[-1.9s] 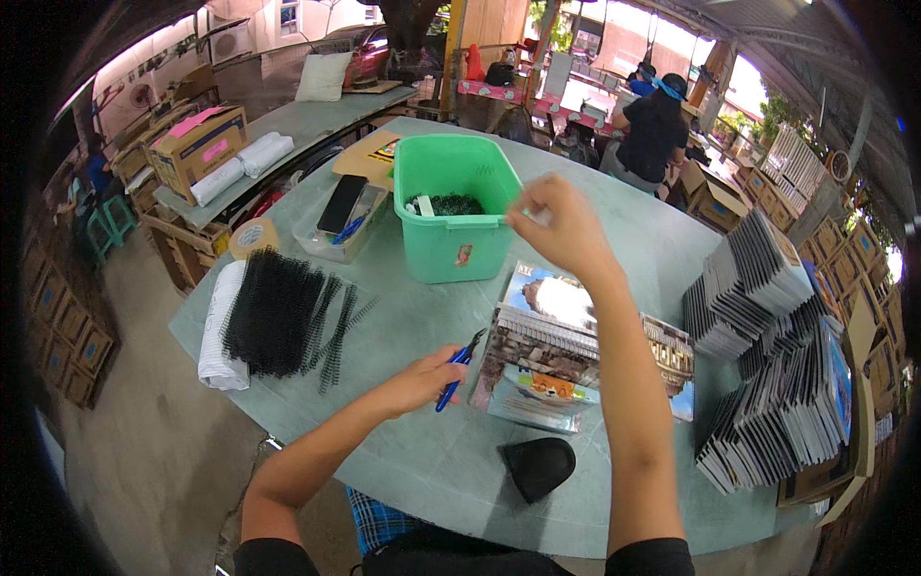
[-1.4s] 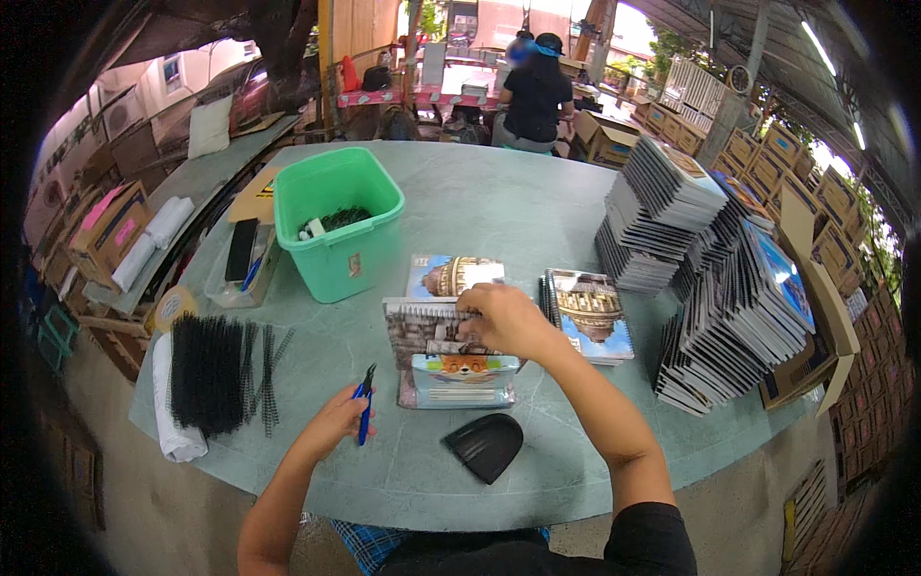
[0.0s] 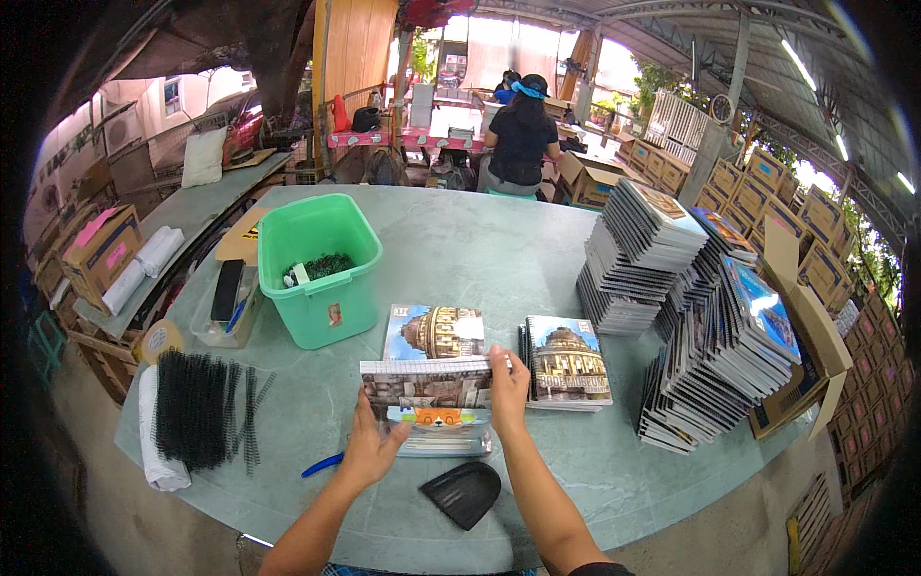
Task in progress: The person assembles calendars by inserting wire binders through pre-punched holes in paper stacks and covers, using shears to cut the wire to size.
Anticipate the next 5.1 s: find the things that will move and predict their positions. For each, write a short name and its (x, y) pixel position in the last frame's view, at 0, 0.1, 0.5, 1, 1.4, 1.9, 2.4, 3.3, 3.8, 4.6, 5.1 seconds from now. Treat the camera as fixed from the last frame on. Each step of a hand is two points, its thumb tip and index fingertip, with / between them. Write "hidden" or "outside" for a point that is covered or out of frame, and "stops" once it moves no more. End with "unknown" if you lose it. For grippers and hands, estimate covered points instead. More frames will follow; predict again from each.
black rubber pad: (462, 492) (462, 492) (462, 492) (462, 492) (462, 492) (462, 492) (462, 492) (470, 495) (375, 445) (387, 434) (392, 449)
notebook with domed building cover: (427, 372) (430, 370) (436, 371) (479, 386) (443, 373) stops
notebook with domed building cover: (427, 364) (430, 362) (432, 365) (471, 382) (442, 365) stops
black spiral binding coil: hidden hidden (233, 404) (223, 394) (339, 434) (308, 444) (314, 426) (310, 411) (309, 395) (328, 380) (349, 365)
left hand: (397, 422)/(371, 391) (365, 433)/(348, 399) (250, 441)/(240, 442) (216, 416)/(213, 418) (372, 440)/(370, 400) (360, 400)/(354, 385) (353, 397)/(353, 396) (466, 467)/(461, 452) (372, 422)/(369, 403) (385, 408)/(386, 386) (398, 419)/(400, 398)
right hand: (492, 350)/(483, 359) (492, 347)/(486, 360) (501, 353)/(495, 355) (405, 397)/(390, 380) (389, 394)/(384, 375) (375, 395)/(388, 379) (373, 400)/(379, 391) (378, 392)/(369, 381) (453, 393)/(458, 389) (445, 386)/(446, 379) (474, 388)/(475, 380)

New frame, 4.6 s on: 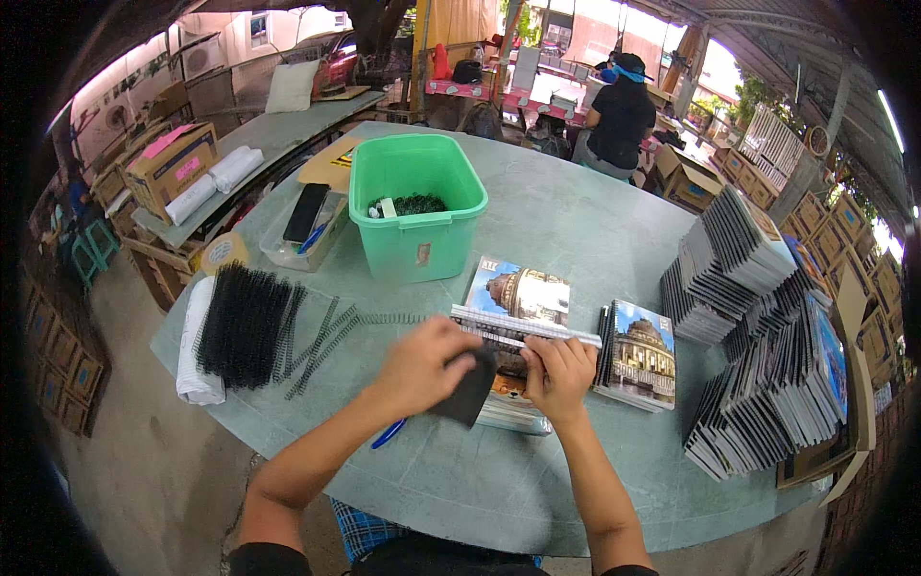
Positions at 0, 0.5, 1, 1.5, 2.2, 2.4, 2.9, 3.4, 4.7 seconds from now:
blue-handled wire cutters: (389, 431) (389, 431) (389, 431) (389, 431) (389, 431) (389, 431) (389, 431) (389, 431) (410, 349)
black rubber pad: (465, 387) (464, 404) (484, 385) (495, 354) (532, 378) (522, 410) (505, 460) stops
notebook with domed building cover: (511, 360) (506, 352) (514, 359) (519, 366) (504, 359) (493, 353) (496, 360) (485, 360) (486, 351)
black spiral binding coil: (410, 320) (435, 307) (418, 320) (431, 329) (443, 328) (477, 333) (486, 345) (481, 345) (488, 322)
left hand: (464, 360)/(472, 337) (475, 373)/(483, 352) (481, 364)/(492, 341) (482, 340)/(483, 316) (525, 355)/(530, 335) (533, 387)/(542, 371) (541, 410)/(540, 393) (569, 387)/(572, 369) (414, 369)/(417, 358)
right hand: (530, 349)/(533, 342) (557, 358)/(558, 349) (552, 355)/(554, 346) (552, 360)/(557, 355) (593, 350)/(555, 345) (591, 348)/(552, 347) (558, 368)/(553, 350) (550, 378)/(540, 367) (444, 330)/(422, 317)

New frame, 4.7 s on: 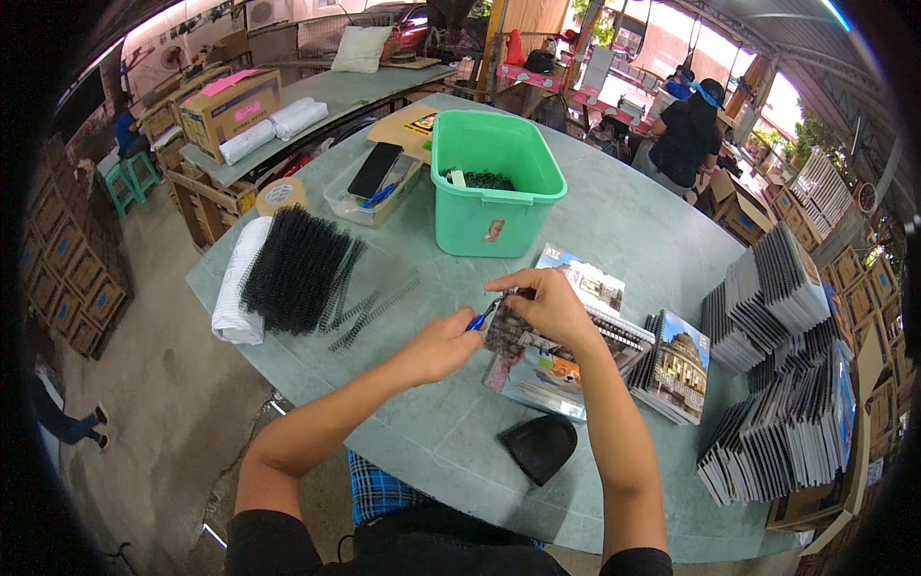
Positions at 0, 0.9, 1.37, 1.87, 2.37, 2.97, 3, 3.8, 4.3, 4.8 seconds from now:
blue-handled wire cutters: (479, 318) (480, 335) (448, 350) (454, 353) (467, 357) (430, 356) stops
notebook with domed building cover: (547, 334) (550, 331) (532, 365) (698, 359) (679, 364) stops
notebook with domed building cover: (612, 346) (612, 346) (612, 346) (612, 346) (612, 346) (612, 346) (612, 346) (565, 363) (575, 354) (568, 352)
black spiral binding coil: (554, 307) (557, 308) (520, 375) (600, 361) (651, 349) (660, 353) stops
black spiral binding coil: hidden hidden hidden hidden hidden (350, 304) (352, 304) (362, 268) (484, 328) (478, 311)
left hand: (477, 339)/(478, 330) (491, 353)/(480, 351) (431, 364)/(425, 338) (426, 363)/(419, 335) (429, 365)/(419, 338) (348, 333)/(339, 325) (346, 332)/(338, 325) (367, 242)/(366, 237) (510, 328)/(505, 317) (479, 321)/(474, 310)
right hand: (514, 306)/(495, 289) (522, 209)/(529, 179) (546, 378)/(546, 348) (737, 367)/(732, 356) (708, 374)/(715, 367) outside outside (545, 344)/(534, 330) (514, 327)/(535, 321) (521, 322)/(525, 304)

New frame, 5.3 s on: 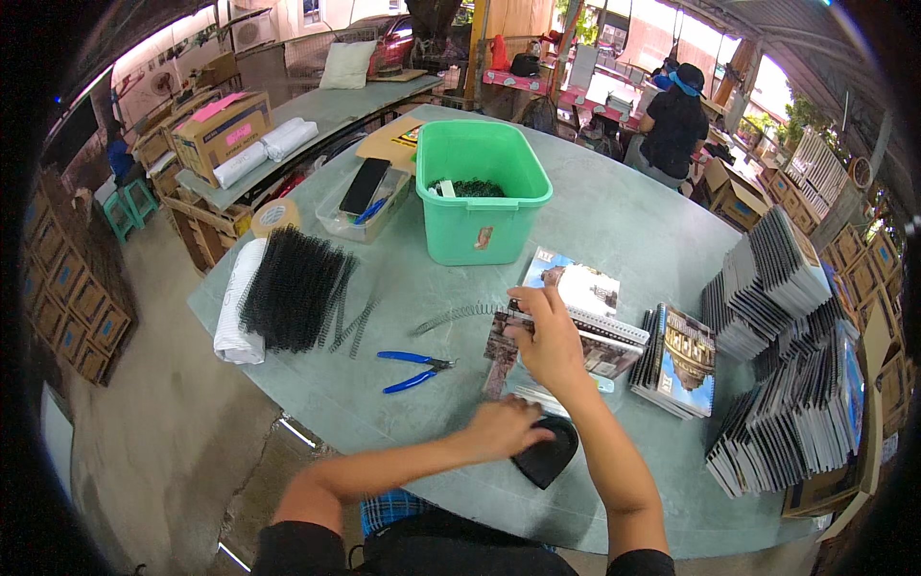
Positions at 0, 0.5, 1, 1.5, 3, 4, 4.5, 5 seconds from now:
blue-handled wire cutters: (417, 367) (417, 367) (417, 367) (417, 367) (417, 367) (417, 367) (417, 367) (455, 337)
black rubber pad: (544, 451) (489, 348) (500, 357) (514, 376) (566, 416) (530, 460) stops
notebook with domed building cover: (564, 350) (555, 347) (548, 349) (542, 346) (545, 340) (523, 345) (554, 345) (541, 337)
black spiral binding coil: (460, 312) (449, 303) (421, 303) (490, 299) (541, 318) (523, 334) (557, 330) (544, 310)
left hand: (540, 438)/(532, 417) (473, 332)/(483, 313) (477, 326)/(484, 303) (506, 348)/(521, 324) (571, 400)/(582, 383) (609, 371)/(610, 360) (524, 379)/(537, 354) (456, 361)/(458, 350)
right hand: (511, 318)/(515, 300) (578, 340)/(581, 340) (559, 344)/(565, 342) (594, 357)/(601, 343) (589, 369)/(588, 351) (587, 369)/(584, 373) (600, 368)/(607, 346) (499, 307)/(488, 287)

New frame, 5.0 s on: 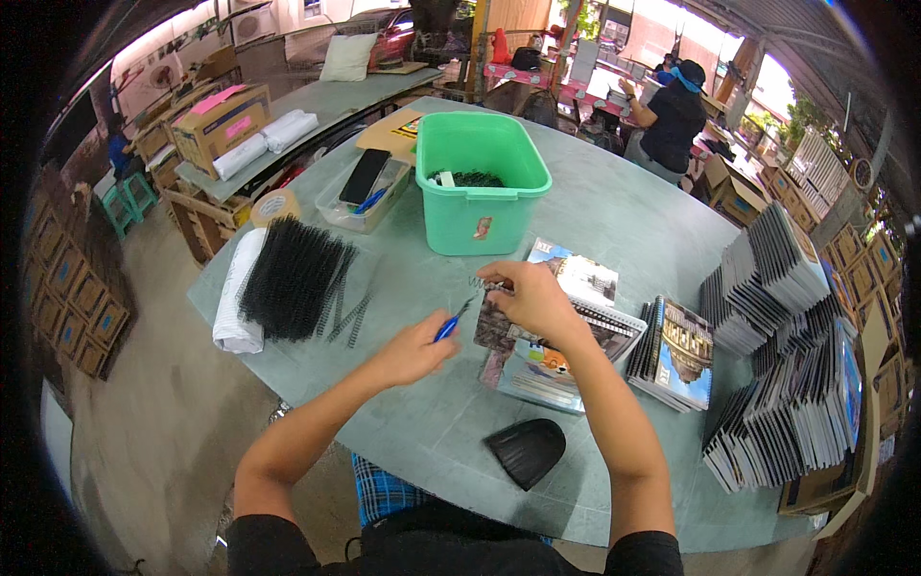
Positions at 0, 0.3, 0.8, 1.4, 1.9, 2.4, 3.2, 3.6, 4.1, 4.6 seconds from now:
blue-handled wire cutters: (450, 324) (458, 309) (454, 314) (450, 309) (459, 316) (425, 346) (418, 355) stops
notebook with domed building cover: (537, 325) (532, 329) (531, 332) (525, 332) (530, 332) (539, 320) (583, 321) (695, 357) (678, 350) (678, 350)
notebook with domed building cover: (604, 331) (604, 331) (604, 331) (604, 331) (604, 331) (604, 331) (604, 331) (604, 331) (604, 331) (559, 335)
black spiral binding coil: (540, 298) (535, 303) (537, 308) (532, 307) (539, 309) (544, 290) (638, 329) (666, 341) (659, 338) (652, 335)
black spiral binding coil: hidden hidden hidden hidden hidden hidden (332, 292) (373, 294) (340, 275) (406, 398)
left hand: (452, 349)/(454, 338) (461, 330)/(459, 326) (465, 332)/(457, 337) (457, 324)/(441, 320) (464, 335)/(455, 326) (429, 362)/(426, 343) (334, 337)/(322, 326) (359, 338)/(344, 331) (322, 262)/(325, 266) (467, 361)/(469, 321)
right hand: (495, 295)/(484, 275) (491, 299)/(472, 284) (491, 305)/(468, 293) (485, 305)/(470, 289) (488, 305)/(494, 291) (546, 320)/(572, 272) (638, 334)/(636, 319) (661, 351)/(669, 346) (642, 297)/(653, 288) (494, 305)/(503, 296)

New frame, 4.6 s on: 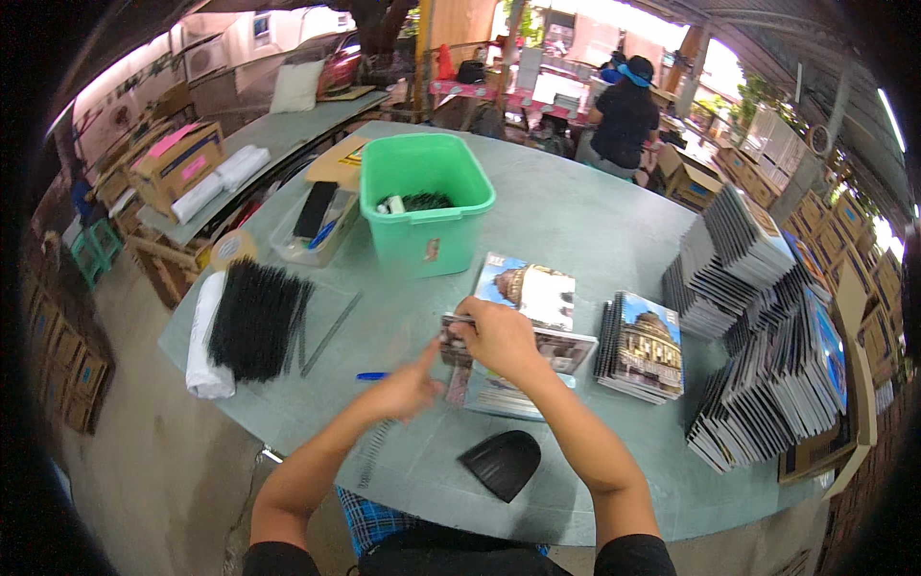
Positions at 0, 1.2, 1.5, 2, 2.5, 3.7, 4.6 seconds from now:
black rubber pad: (502, 462) (502, 462) (502, 462) (502, 462) (502, 462) (467, 332) (498, 402)
black spiral binding coil: (381, 425) (422, 346) (373, 363) (407, 320) (407, 315) (412, 326) (492, 319)
left hand: (435, 383)/(434, 344) (446, 334)/(447, 320) (451, 327)/(442, 317) (436, 325)/(430, 312) (454, 368)/(456, 356) (450, 327)/(454, 302) (491, 381)/(504, 362)
right hand: (454, 326)/(463, 316) (449, 339)/(472, 326) (460, 336)/(463, 321) (453, 329)/(460, 317) (460, 330)/(451, 296) (530, 354)/(526, 341) (553, 351)/(555, 343)

